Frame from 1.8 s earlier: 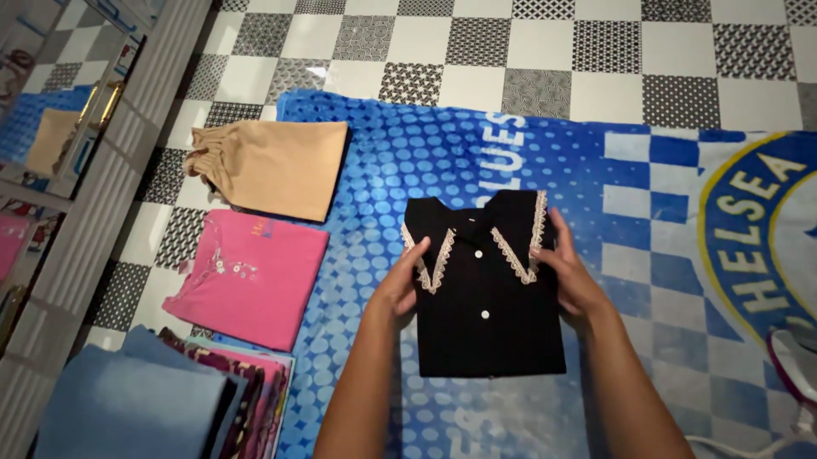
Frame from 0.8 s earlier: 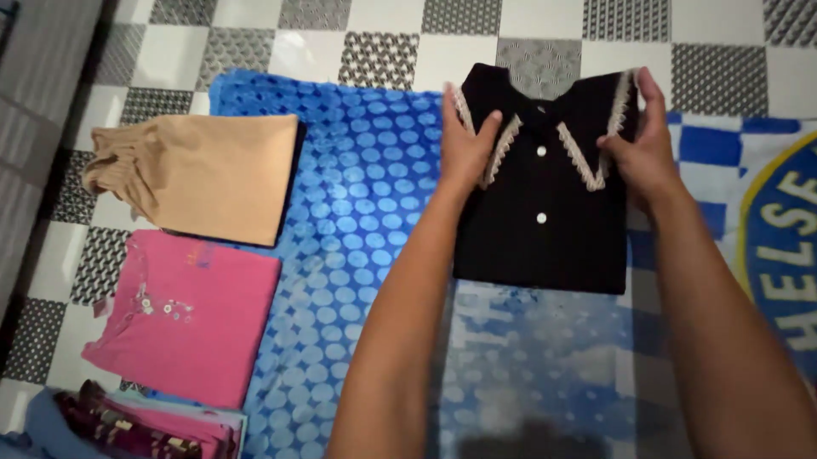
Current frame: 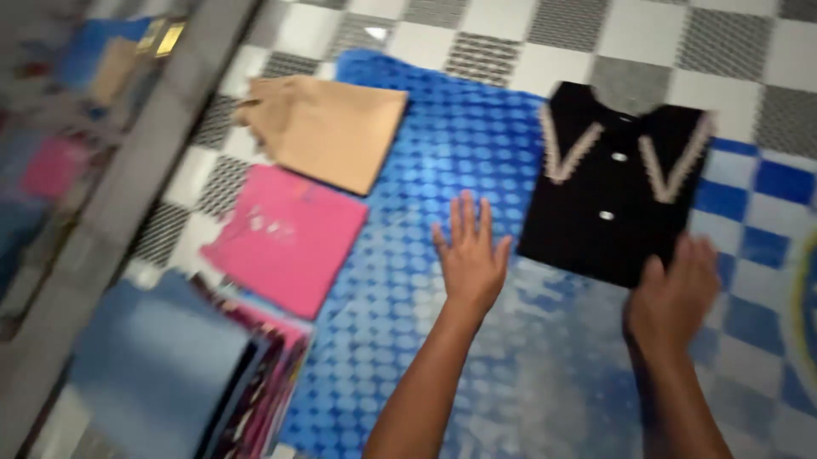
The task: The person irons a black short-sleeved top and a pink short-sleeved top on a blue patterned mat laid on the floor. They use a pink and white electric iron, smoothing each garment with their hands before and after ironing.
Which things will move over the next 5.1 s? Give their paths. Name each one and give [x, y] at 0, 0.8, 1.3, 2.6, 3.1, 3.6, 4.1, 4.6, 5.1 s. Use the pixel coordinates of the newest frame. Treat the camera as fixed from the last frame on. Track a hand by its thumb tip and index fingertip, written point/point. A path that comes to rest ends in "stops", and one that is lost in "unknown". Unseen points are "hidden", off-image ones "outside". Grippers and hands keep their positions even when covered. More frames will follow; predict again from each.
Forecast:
pink short-sleeved top: [291, 238] [290, 234] [391, 315] [663, 369] [573, 396] [570, 383] stops
pink and white electric iron: outside outside outside outside outside outside outside outside [772, 457]
left hand: [507, 238]/[483, 202] [334, 263]/[340, 231] [464, 369]/[467, 349] [562, 300]/[582, 264] [519, 307]/[520, 305] [562, 377]/[566, 340] [536, 375]/[531, 331] [504, 403]/[477, 358] [512, 422]/[506, 379]
right hand: [650, 265]/[680, 238] [468, 367]/[469, 336] [501, 309]/[474, 310] [722, 408]/[750, 370] [495, 453]/[499, 451] [571, 375]/[584, 353] [630, 410]/[662, 386] outside outside

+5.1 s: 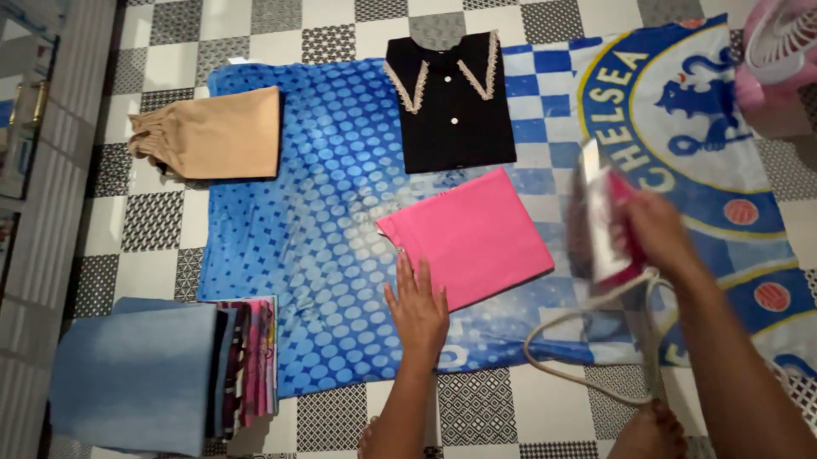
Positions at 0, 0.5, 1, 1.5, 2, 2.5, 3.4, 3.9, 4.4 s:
pink and white electric iron: [606, 229] [515, 231] [500, 226] [455, 231] [427, 236] [420, 252] [471, 269] [515, 246] [517, 225]
left hand: [441, 287]/[423, 258] [440, 287]/[422, 257] [435, 288]/[419, 257] [388, 280]/[369, 259] [375, 283]/[356, 261] [304, 253]/[278, 239] [422, 227]/[405, 201] [448, 243]/[427, 212] [448, 245]/[428, 213]
right hand: [619, 205]/[619, 213] [510, 210]/[522, 218] [495, 207]/[507, 227] [447, 208]/[462, 231] [412, 213]/[429, 222] [408, 234]/[412, 213] [457, 254]/[452, 228] [503, 227]/[508, 204] [509, 212]/[513, 192]

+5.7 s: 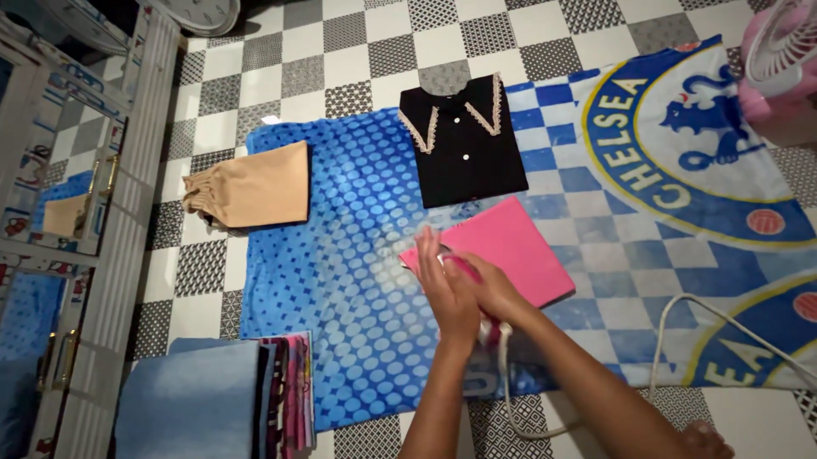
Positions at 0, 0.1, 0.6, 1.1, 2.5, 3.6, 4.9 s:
pink and white electric iron: [470, 288] [489, 306] [520, 260] [538, 291] [532, 254] [464, 298] [525, 256]
left hand: [447, 260]/[440, 232] [449, 255]/[441, 230] [478, 274]/[464, 245] [452, 287]/[434, 263] [467, 272]/[448, 244] [412, 275]/[390, 254] [466, 283]/[453, 255]
right hand: [458, 274]/[454, 252] [476, 287]/[476, 263] [512, 242]/[516, 221] [525, 280]/[534, 255] [527, 239]/[534, 218] [457, 279]/[454, 258] [518, 240]/[520, 217]

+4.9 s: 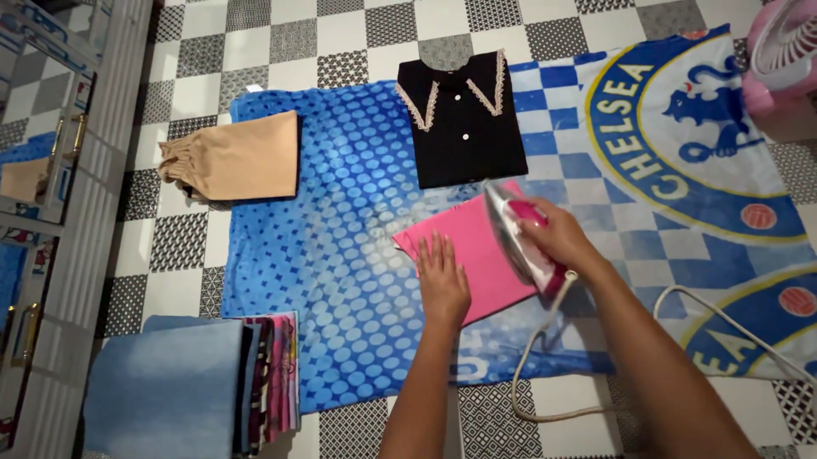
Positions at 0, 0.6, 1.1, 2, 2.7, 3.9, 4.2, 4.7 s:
pink and white electric iron: [523, 242] [528, 261] [468, 285] [534, 241] [532, 236] [522, 249] [523, 242] [517, 251]
left hand: [461, 267]/[450, 238] [452, 274]/[433, 249] [445, 256]/[429, 228] [470, 267]/[456, 238] [466, 270]/[456, 243] [462, 270]/[448, 243] [455, 268]/[437, 245] [446, 271]/[434, 246]
right hand: [518, 225]/[521, 202] [521, 242]/[526, 220] [453, 273]/[447, 244] [526, 229]/[529, 207] [527, 223]/[531, 203] [517, 239]/[517, 213] [517, 234]/[520, 209] [506, 238]/[507, 211]

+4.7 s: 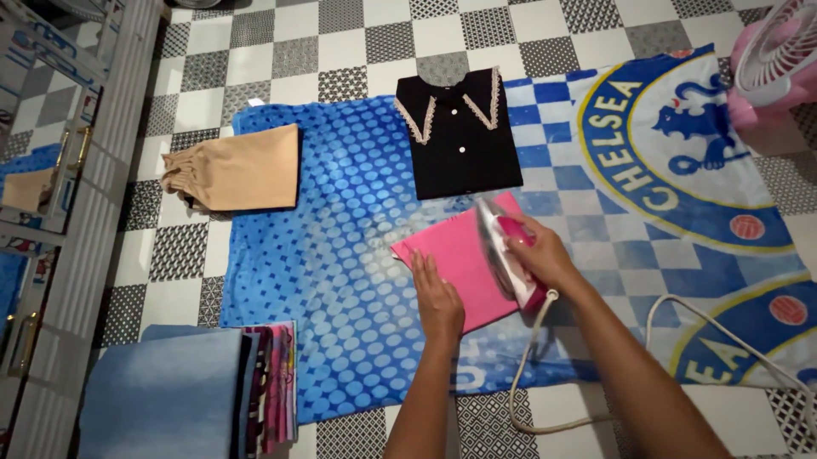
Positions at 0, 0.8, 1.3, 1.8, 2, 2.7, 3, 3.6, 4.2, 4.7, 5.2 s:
pink short-sleeved top: [475, 263] [475, 263] [475, 263] [475, 263] [475, 263] [475, 263] [474, 260] [454, 285] [470, 268] [463, 265] [461, 272]
pink and white electric iron: [511, 258] [456, 288] [532, 272] [672, 190] [712, 205] [692, 233] stops
left hand: [441, 278]/[430, 254] [403, 273]/[389, 252] [481, 270]/[466, 242] [490, 279]/[477, 242] [490, 277]/[479, 241] [452, 296]/[410, 277] [452, 294]/[428, 289] [433, 299]/[416, 268] [421, 241]/[400, 229] [433, 299]/[407, 278] [474, 305]/[460, 273]
right hand: [500, 245]/[501, 219] [444, 270]/[444, 246] [523, 258]/[537, 236] [675, 199]/[700, 192] [748, 211]/[764, 195] [502, 311]/[507, 279] [470, 325]/[450, 282] [512, 298]/[481, 265] [508, 213]/[508, 199] [513, 287]/[518, 286] [465, 297]/[463, 269]

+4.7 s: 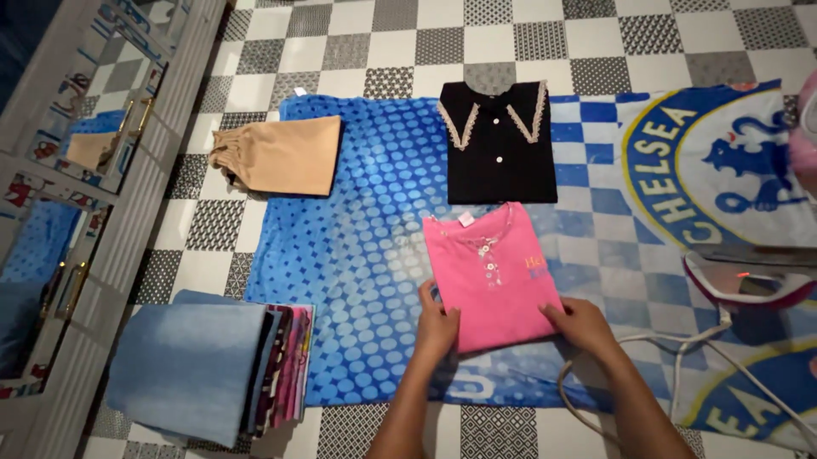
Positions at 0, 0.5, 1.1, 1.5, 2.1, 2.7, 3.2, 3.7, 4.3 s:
pink and white electric iron: [747, 279] [747, 279] [747, 279] [747, 279] [750, 279] [515, 334] [480, 343] [474, 355] [471, 353]
left hand: [457, 308]/[433, 283] [499, 320]/[489, 286] [473, 295]/[454, 264] [480, 300]/[457, 267] [561, 378]/[565, 341] [408, 424]/[409, 429] [591, 347]/[606, 334] [437, 250]/[441, 233] [410, 250]/[414, 235]
right hand: [541, 308]/[546, 308] [491, 310]/[492, 281] [529, 277]/[548, 250] [602, 309]/[610, 291] [756, 282]/[787, 290] [524, 311]/[519, 306] [519, 357]/[501, 315] [459, 330]/[463, 309] [469, 331]/[472, 313]

